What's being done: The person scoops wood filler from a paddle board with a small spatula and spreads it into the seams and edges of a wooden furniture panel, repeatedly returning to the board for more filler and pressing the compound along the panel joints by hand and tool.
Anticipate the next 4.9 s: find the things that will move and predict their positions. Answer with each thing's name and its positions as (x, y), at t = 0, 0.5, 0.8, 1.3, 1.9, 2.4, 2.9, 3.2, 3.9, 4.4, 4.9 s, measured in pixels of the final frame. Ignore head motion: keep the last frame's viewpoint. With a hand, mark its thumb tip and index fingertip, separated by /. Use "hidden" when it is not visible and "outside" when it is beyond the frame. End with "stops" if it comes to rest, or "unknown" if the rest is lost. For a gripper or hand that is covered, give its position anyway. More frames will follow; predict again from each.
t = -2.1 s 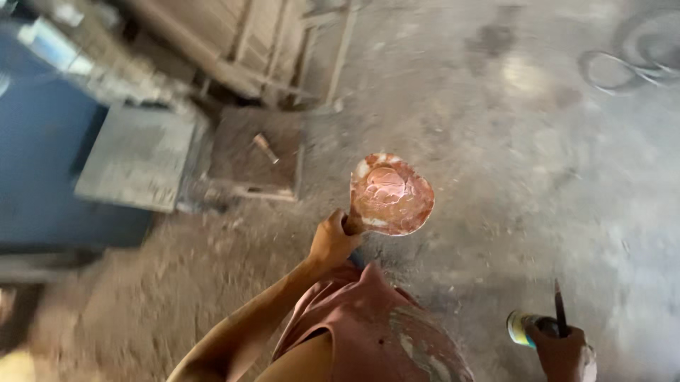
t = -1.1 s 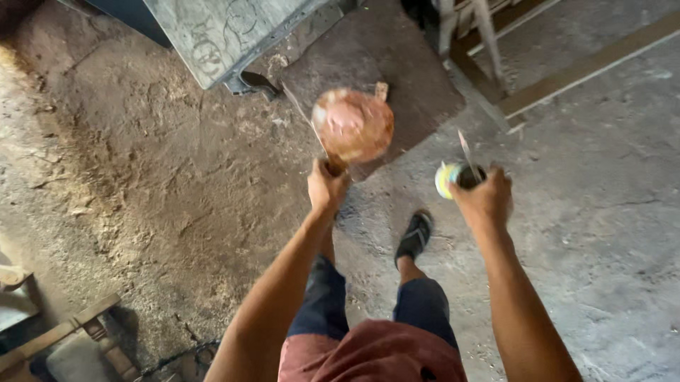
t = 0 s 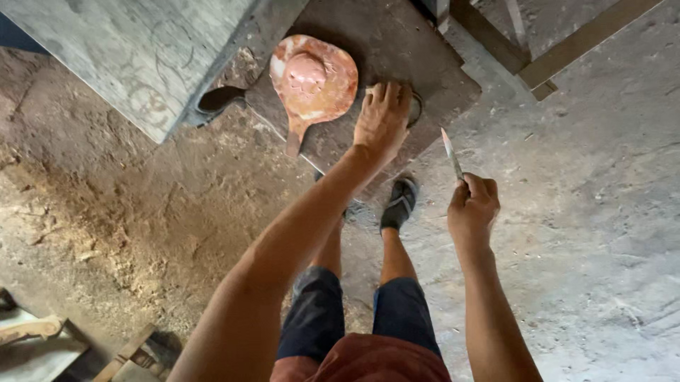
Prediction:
narrow knife-like spatula: (456, 166) (454, 158) (432, 134) (434, 124) (440, 146) (458, 157) (470, 162) (471, 163) (474, 153) (323, 95) (342, 161)
small yellow-green can: (409, 107) (409, 107) (409, 107) (409, 107) (409, 107) (409, 107) (409, 107) (409, 107) (400, 117) (296, 272) (219, 363)
round dark can lid: (406, 109) (396, 110) (341, 164) (347, 179) (355, 163) (370, 134) (400, 112) (405, 114) (400, 123) (291, 285) outside
left hand: (405, 126)/(406, 87) (404, 128)/(389, 89) (356, 172)/(331, 144) (362, 192)/(336, 162) (374, 176)/(352, 152) (386, 148)/(354, 117) (411, 133)/(389, 89) (417, 133)/(392, 92) (410, 142)/(391, 92) (307, 284)/(268, 270) (228, 377)/(181, 381)
right hand: (462, 183)/(461, 177) (468, 178)/(467, 164) (446, 157)/(443, 138) (444, 141)/(441, 129) (457, 164)/(449, 150) (475, 166)/(472, 156) (484, 178)/(482, 166) (484, 178)/(483, 168) (483, 174)/(480, 163) (340, 114)/(328, 94) (350, 179)/(343, 162)

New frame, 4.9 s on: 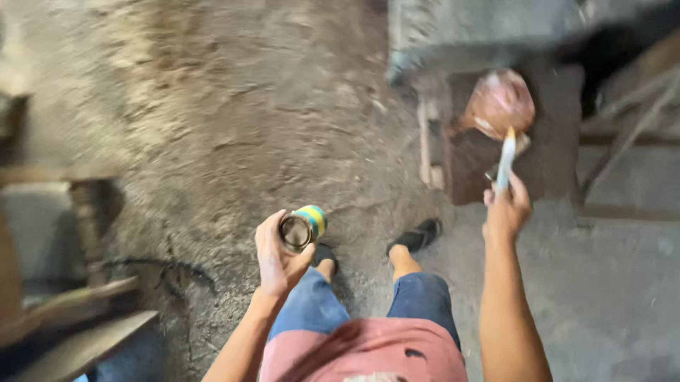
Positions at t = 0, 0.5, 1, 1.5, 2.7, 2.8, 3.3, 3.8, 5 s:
round filler-stained paddle board: (500, 106) (500, 106) (500, 106) (500, 106) (500, 106) (497, 116) (512, 129) (562, 358) outside
narrow knife-like spatula: (505, 168) (313, 121) outside outside (422, 307) (424, 306) (412, 337) outside outside
small yellow-green can: (304, 226) outside outside hidden hidden hidden hidden hidden hidden
round dark can lid: (295, 231) (5, 179) outside hidden hidden hidden hidden hidden hidden
left hand: (307, 242)/(283, 212) (50, 183)/outside outside outside (481, 170)/(485, 115) (482, 164)/(479, 109) (491, 150)/(488, 141) (511, 329)/(517, 323) outside
right hand: (499, 182)/(501, 169) (322, 134)/(313, 113) (156, 11)/outside outside (400, 319)/(404, 315) (402, 314)/(405, 311) (387, 344)/(392, 342) outside outside

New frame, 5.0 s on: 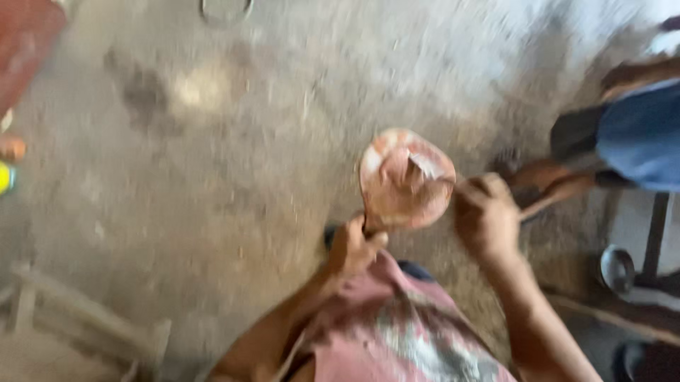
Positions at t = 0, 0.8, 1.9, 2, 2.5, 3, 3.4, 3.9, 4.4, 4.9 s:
round filler-stained paddle board: (406, 181) (420, 129) (410, 149) (409, 151) (416, 146) (426, 150) (419, 147) (425, 133) (433, 145) (428, 147)
narrow knife-like spatula: (449, 179) (465, 120) (437, 167) (455, 159) (437, 169) (460, 153) (441, 153) (463, 148) (468, 160) (451, 166)
left hand: (381, 234)/(374, 226) (403, 180)/(396, 176) (394, 197)/(389, 189) (395, 198)/(389, 190) (401, 196)/(397, 185) (395, 197)/(390, 190) (387, 193)/(383, 185) (396, 185)/(389, 175) (408, 194)/(402, 187) (405, 192)/(400, 182)
right hand: (455, 195)/(445, 182) (474, 144)/(466, 131) (461, 173)/(454, 162) (462, 176)/(455, 166) (467, 176)/(460, 164) (472, 168)/(463, 153) (464, 151)/(451, 146) (466, 152)/(458, 137) (471, 174)/(465, 159) (469, 172)/(462, 159)

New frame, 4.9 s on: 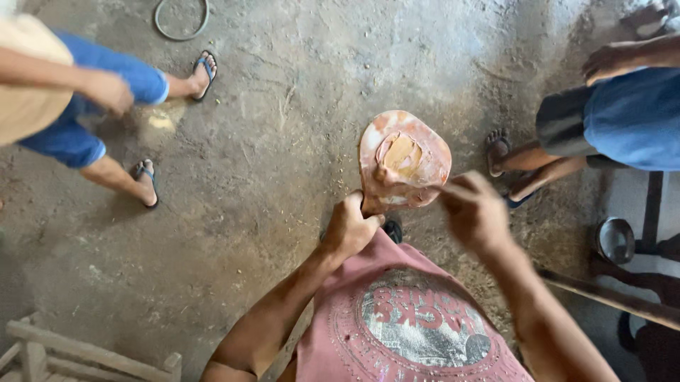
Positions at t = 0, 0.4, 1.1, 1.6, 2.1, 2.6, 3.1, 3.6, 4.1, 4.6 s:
round filler-stained paddle board: (404, 161) (411, 167) (405, 157) (399, 157) (411, 159) (403, 148) (408, 159) (388, 155) (390, 145) (379, 136)
narrow knife-like spatula: (427, 187) (445, 170) (444, 175) (418, 188) (434, 154) (412, 187) (436, 157) (412, 178) (436, 153) (417, 159)
left hand: (383, 217)/(377, 204) (384, 217)/(374, 208) (382, 216)/(377, 204) (381, 215)/(376, 204) (382, 216)/(376, 201) (383, 206)/(376, 197) (380, 213)/(374, 202) (369, 211)/(364, 204) (371, 206)/(367, 199) (367, 195)/(362, 190)
right hand: (447, 191)/(438, 179) (449, 187)/(436, 178) (443, 198)/(435, 185) (444, 190)/(436, 180) (451, 171)/(436, 160) (437, 197)/(427, 183) (448, 183)/(436, 168) (430, 180)/(420, 177) (449, 167)/(441, 155) (442, 164)/(430, 152)

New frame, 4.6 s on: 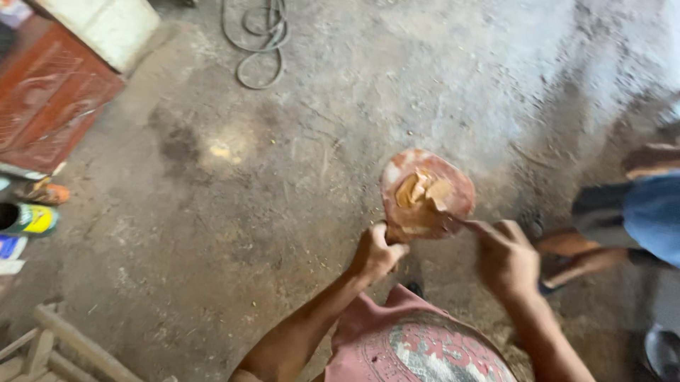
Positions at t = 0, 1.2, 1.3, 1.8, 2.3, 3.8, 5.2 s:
round filler-stained paddle board: (426, 195) (402, 151) (399, 139) (430, 72) outside outside outside
narrow knife-like spatula: (460, 221) (441, 162) (432, 151) (478, 58) outside outside outside
left hand: (407, 246)/(403, 241) (388, 202)/(382, 199) (390, 187)/(384, 186) (430, 118)/(419, 122) (433, 37)/(427, 38) outside outside
right hand: (484, 230)/(474, 217) (455, 171)/(445, 161) (456, 157)/(446, 149) (495, 68)/(487, 57) outside outside outside

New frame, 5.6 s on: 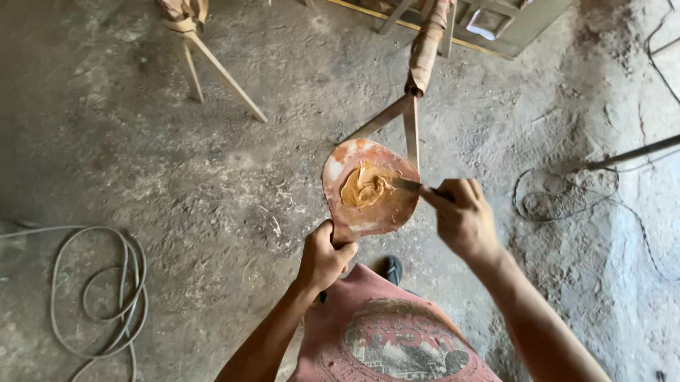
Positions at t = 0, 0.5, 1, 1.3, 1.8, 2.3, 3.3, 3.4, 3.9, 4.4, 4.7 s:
round filler-stained paddle board: (370, 189) (440, 177) (537, 150) (567, 121) (609, 65) (597, 20) outside outside outside outside outside
narrow knife-like spatula: (419, 188) (490, 190) (585, 157) (610, 130) outside (677, 42) outside outside outside outside outside
left hand: (355, 244)/(349, 242) (421, 227)/(413, 224) (516, 192)/(506, 190) (542, 158)/(532, 156) (580, 91)/(571, 91) (581, 44)/(572, 46) outside outside outside outside outside
right hand: (438, 198)/(423, 190) (507, 204)/(501, 193) (596, 175)/(592, 161) (618, 144)/(618, 130) outside outside outside outside outside outside outside

